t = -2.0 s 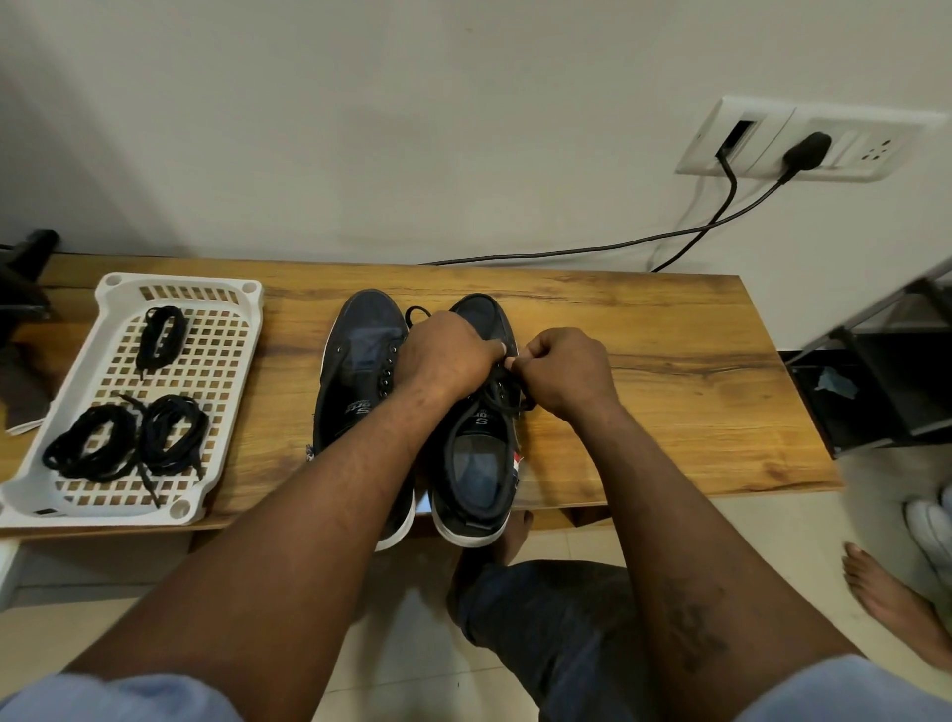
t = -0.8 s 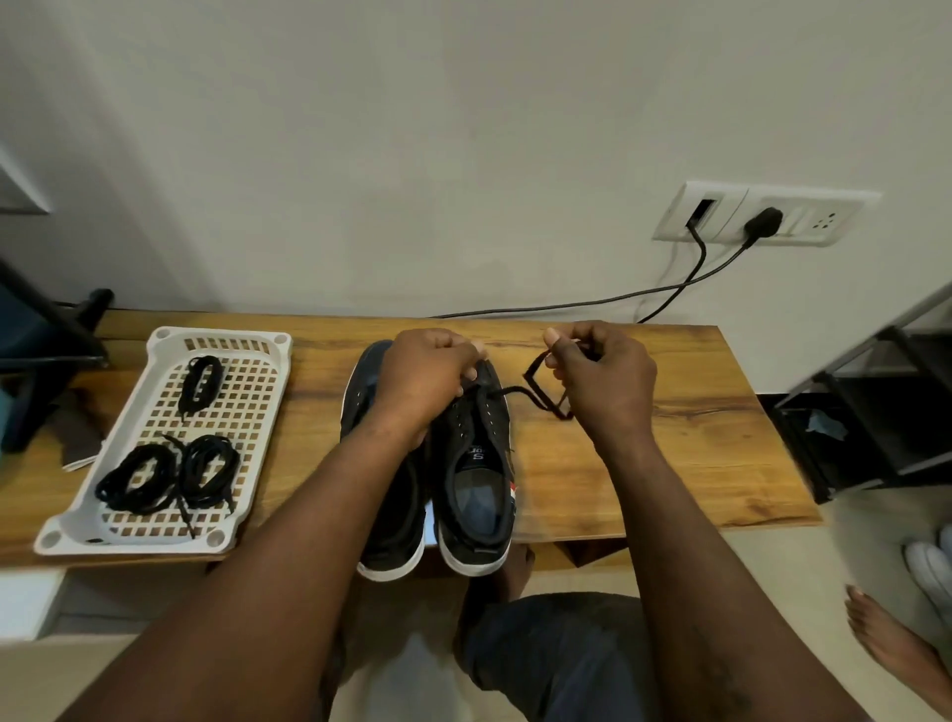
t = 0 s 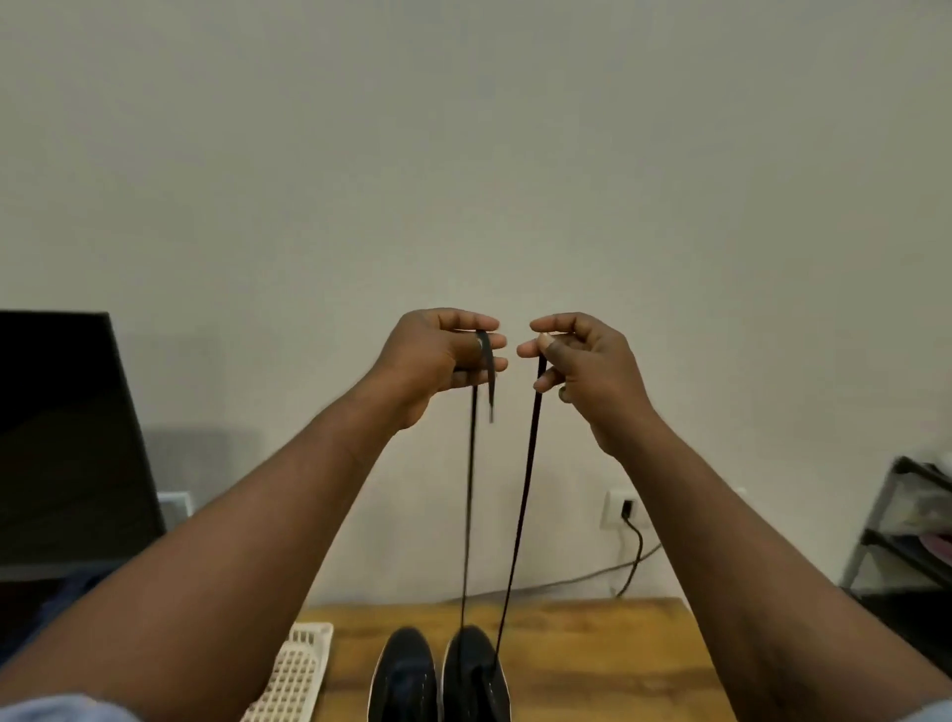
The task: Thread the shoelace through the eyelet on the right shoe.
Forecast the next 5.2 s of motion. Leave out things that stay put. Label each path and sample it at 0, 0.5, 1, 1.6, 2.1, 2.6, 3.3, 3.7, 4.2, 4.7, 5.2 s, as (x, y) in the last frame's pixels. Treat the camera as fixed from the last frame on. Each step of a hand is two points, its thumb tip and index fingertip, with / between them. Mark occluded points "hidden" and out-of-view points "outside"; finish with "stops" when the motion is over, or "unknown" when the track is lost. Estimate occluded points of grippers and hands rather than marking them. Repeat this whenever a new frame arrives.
black shoelace: (498, 476) (479, 416) (476, 571) (470, 674) (447, 689) (483, 631) (498, 432) (489, 408) (495, 385) (493, 387) (477, 382)
left hand: (476, 348)/(490, 331) (495, 220)/(500, 240) (478, 419)/(487, 436) (455, 599)/(453, 616) (443, 626)/(440, 646) (436, 498)/(447, 504) (477, 251)/(470, 266) (477, 212)/(478, 219) (492, 204)/(498, 211) (506, 205)/(507, 214) (486, 200)/(494, 219)
right hand: (550, 341)/(538, 330) (549, 253)/(538, 236) (509, 457)/(497, 448) (471, 628)/(470, 630) outside/(443, 716) (488, 545)/(474, 544) (527, 272)/(501, 274) (510, 225)/(492, 231) (539, 186)/(522, 179) (521, 178)/(505, 170) (501, 206)/(486, 206)

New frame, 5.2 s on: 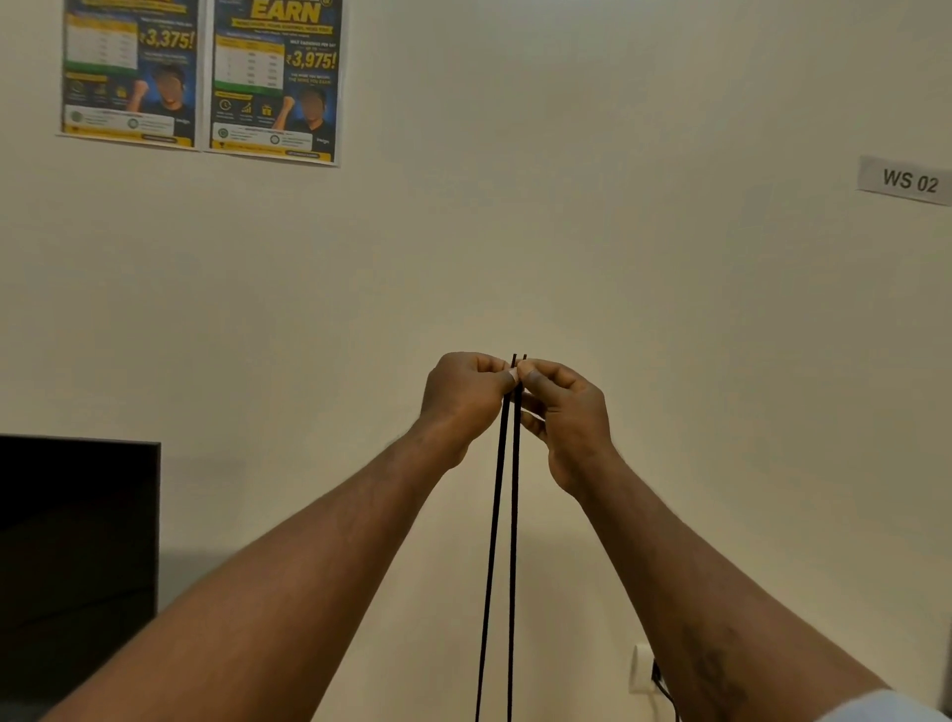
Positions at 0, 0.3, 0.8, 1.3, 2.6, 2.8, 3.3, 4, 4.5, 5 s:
black shoelace: (503, 536) (504, 534) (508, 533) (507, 536) outside outside outside outside outside outside
left hand: (515, 366)/(521, 382) (503, 360)/(505, 366) (504, 358)/(502, 359) (504, 358)/(506, 365) outside outside outside outside outside outside
right hand: (527, 371)/(514, 369) (529, 362)/(520, 363) (541, 359)/(529, 357) (540, 361)/(529, 362) outside outside outside outside outside outside

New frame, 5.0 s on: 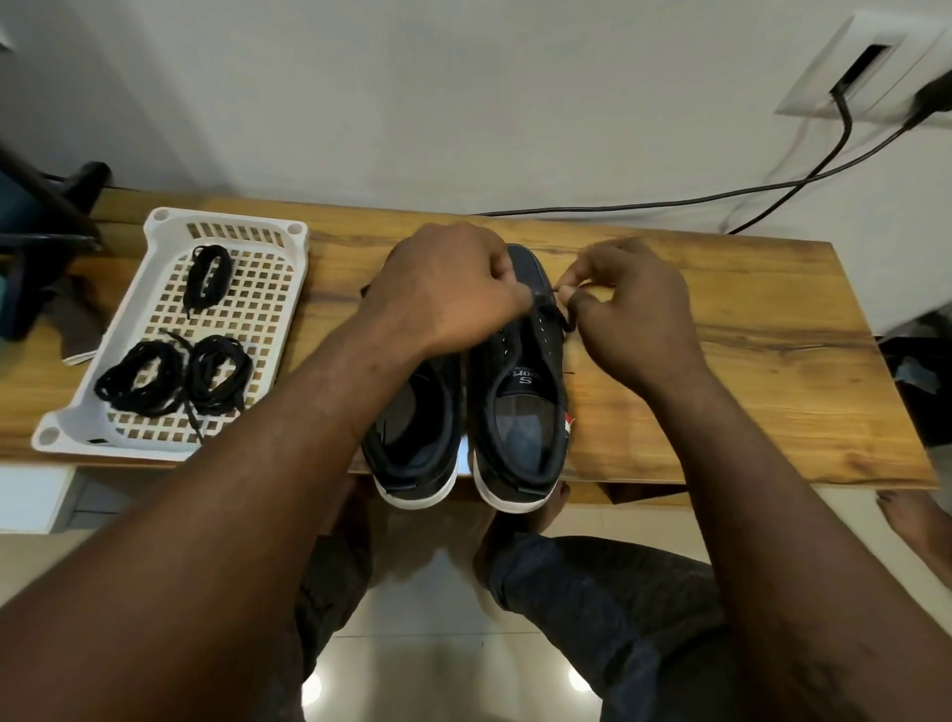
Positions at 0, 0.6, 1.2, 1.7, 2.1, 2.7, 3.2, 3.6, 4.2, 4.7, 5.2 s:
black shoelace: (547, 307) (496, 288) (491, 293) (492, 252) (504, 288) (491, 280) (498, 282) (496, 286) (489, 289) (499, 301) (498, 297)
left hand: (516, 295)/(507, 298) (522, 384)/(528, 356) (518, 408)/(539, 381) (514, 329)/(525, 327) (531, 327)/(483, 325) (449, 318)/(474, 321) (463, 314)/(485, 314) (471, 317)/(489, 312) (442, 276)/(440, 278) (475, 302)/(476, 295) (487, 301)/(485, 286)
right hand: (570, 287)/(565, 291) (553, 305)/(544, 310) (560, 319)/(549, 320) (556, 305)/(549, 310) (533, 299)/(526, 300) (523, 307)/(512, 307) (512, 310)/(504, 311) (504, 309)/(500, 315) (496, 321)/(499, 292) (505, 319)/(509, 288) (504, 318)/(507, 283)

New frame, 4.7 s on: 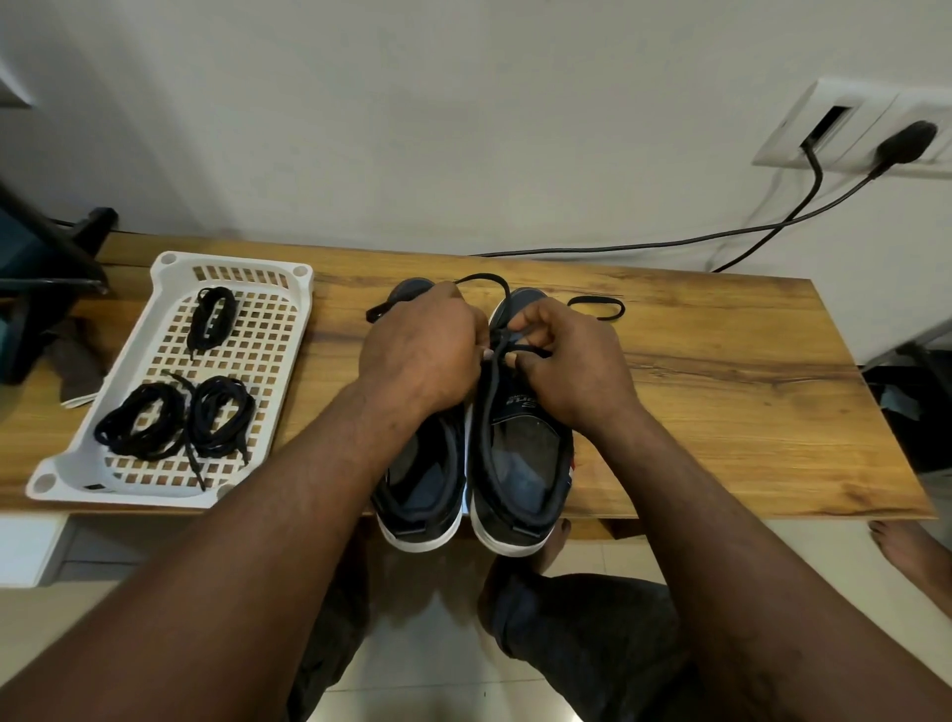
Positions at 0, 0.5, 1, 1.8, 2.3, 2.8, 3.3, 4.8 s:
black shoelace: (503, 339) (502, 336) (506, 337) (483, 336) (494, 324) (505, 327) (512, 320) (511, 339)
left hand: (479, 341)/(479, 334) (491, 340)/(488, 326) (478, 335)/(485, 319) (425, 317)/(400, 298) (457, 313)/(446, 304) (484, 346)/(480, 336) (484, 343)/(473, 333) (473, 352)/(457, 334)
right hand: (508, 357)/(512, 328) (507, 356)/(510, 323) (508, 357)/(511, 321) (523, 351)/(520, 322) (537, 317)/(532, 281) (540, 311)/(539, 272) (556, 293)/(560, 257) (571, 350)/(573, 292)

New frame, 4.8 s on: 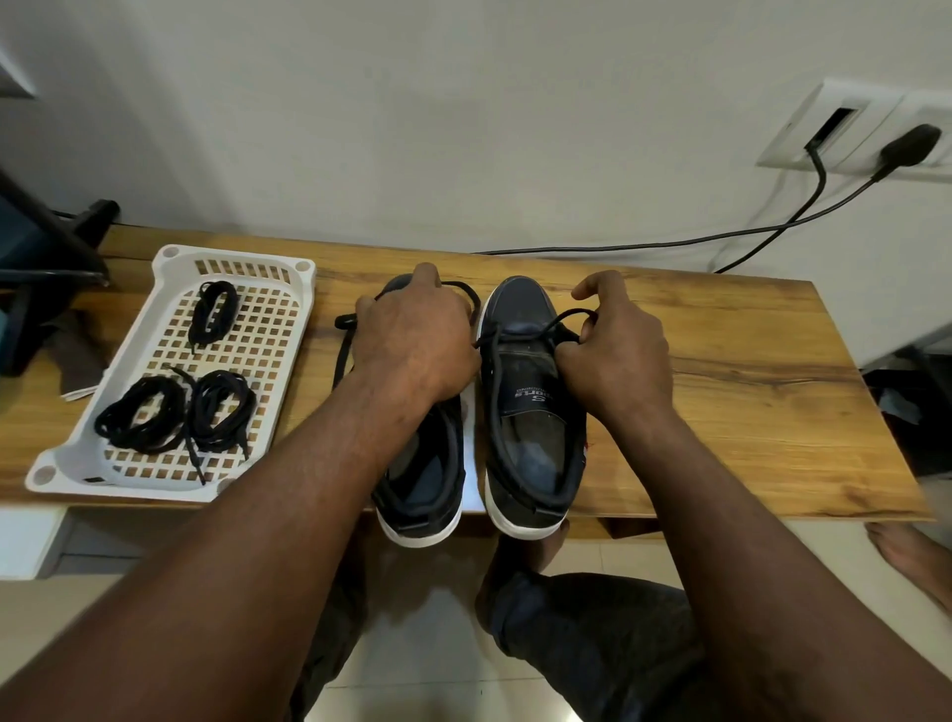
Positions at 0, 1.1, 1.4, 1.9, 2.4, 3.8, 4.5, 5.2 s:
black shoelace: (513, 336) (524, 336) (535, 330) (544, 335) (546, 332) (536, 332) (532, 335) (522, 333)
black sneaker with white sole: (530, 408) (561, 411) stops
left hand: (476, 349)/(459, 331) (501, 347)/(498, 340) (529, 342)/(530, 317) (539, 342)/(531, 340) (512, 339)/(515, 330) (499, 352)/(493, 350) (527, 342)/(515, 350) (499, 342)/(497, 343)
right hand: (574, 348)/(577, 290) (600, 352)/(594, 305) (596, 352)/(589, 303) (592, 355)/(582, 309) (599, 333)/(592, 287) (587, 348)/(587, 326) (570, 348)/(568, 325) (559, 342)/(569, 329)

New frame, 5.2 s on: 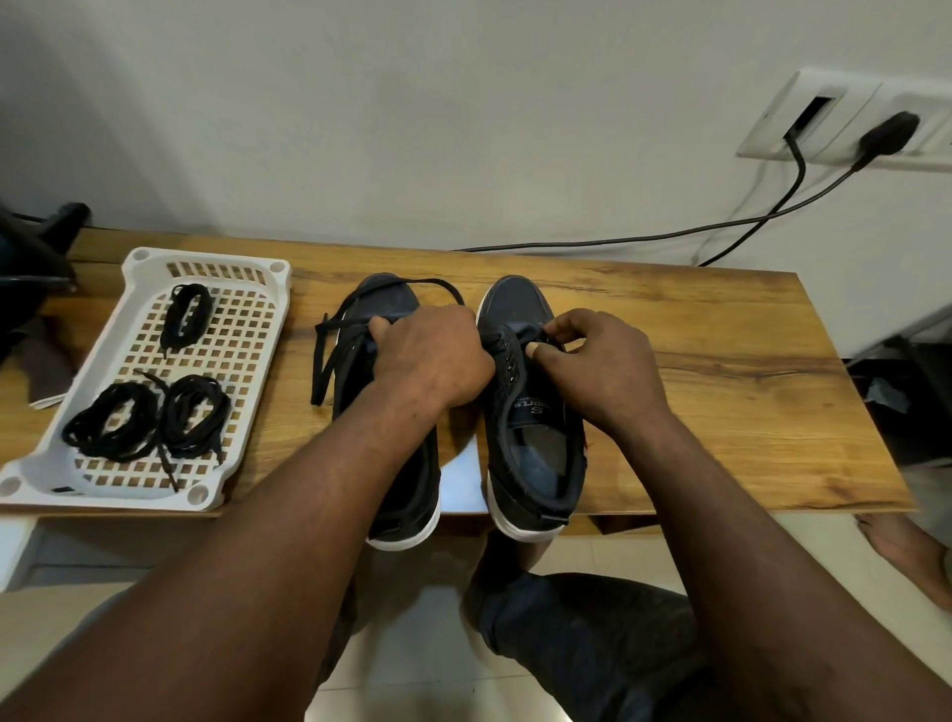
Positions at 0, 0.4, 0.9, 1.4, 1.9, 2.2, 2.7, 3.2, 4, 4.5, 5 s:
black shoelace: (498, 330) (494, 333) (476, 353) (495, 320) (564, 276) (578, 271) (538, 299) (520, 298) (535, 309) stops
left hand: (475, 341)/(474, 341) (484, 333)/(474, 335) (496, 302)/(495, 286) (500, 263)/(508, 237) (546, 289)/(567, 292) (507, 324)/(530, 323) (495, 291)/(496, 295) (498, 269)/(509, 286) (498, 304)/(521, 299) (512, 315)/(518, 317) (537, 295)/(546, 309)
right hand: (535, 339)/(546, 326) (529, 342)/(541, 322) (535, 318)/(538, 321) (552, 278)/(543, 286) (606, 244)/(598, 265) (667, 233)/(649, 240) (606, 268)/(601, 266) (595, 283)/(608, 282) (577, 283)/(565, 302) (576, 295)/(566, 307) (582, 286)/(571, 301)

